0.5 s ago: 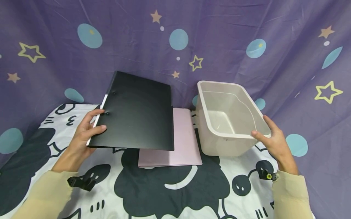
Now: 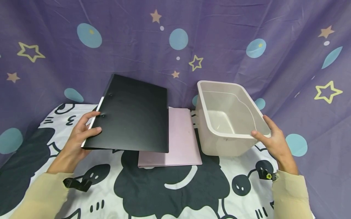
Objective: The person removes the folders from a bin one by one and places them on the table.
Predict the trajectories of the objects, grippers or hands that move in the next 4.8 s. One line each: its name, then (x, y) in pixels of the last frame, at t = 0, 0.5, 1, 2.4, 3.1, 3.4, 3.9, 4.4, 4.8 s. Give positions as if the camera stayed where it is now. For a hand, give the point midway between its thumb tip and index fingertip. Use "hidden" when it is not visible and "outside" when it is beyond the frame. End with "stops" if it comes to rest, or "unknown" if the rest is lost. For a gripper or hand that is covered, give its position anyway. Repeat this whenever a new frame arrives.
black folder: (132, 115) (125, 116) (118, 117) (106, 124) (103, 126) (103, 127) (102, 129) (103, 131) (104, 132)
left hand: (96, 120) (87, 122) (79, 124) (68, 129) (66, 131) (66, 132) (65, 133) (68, 134) (70, 135)

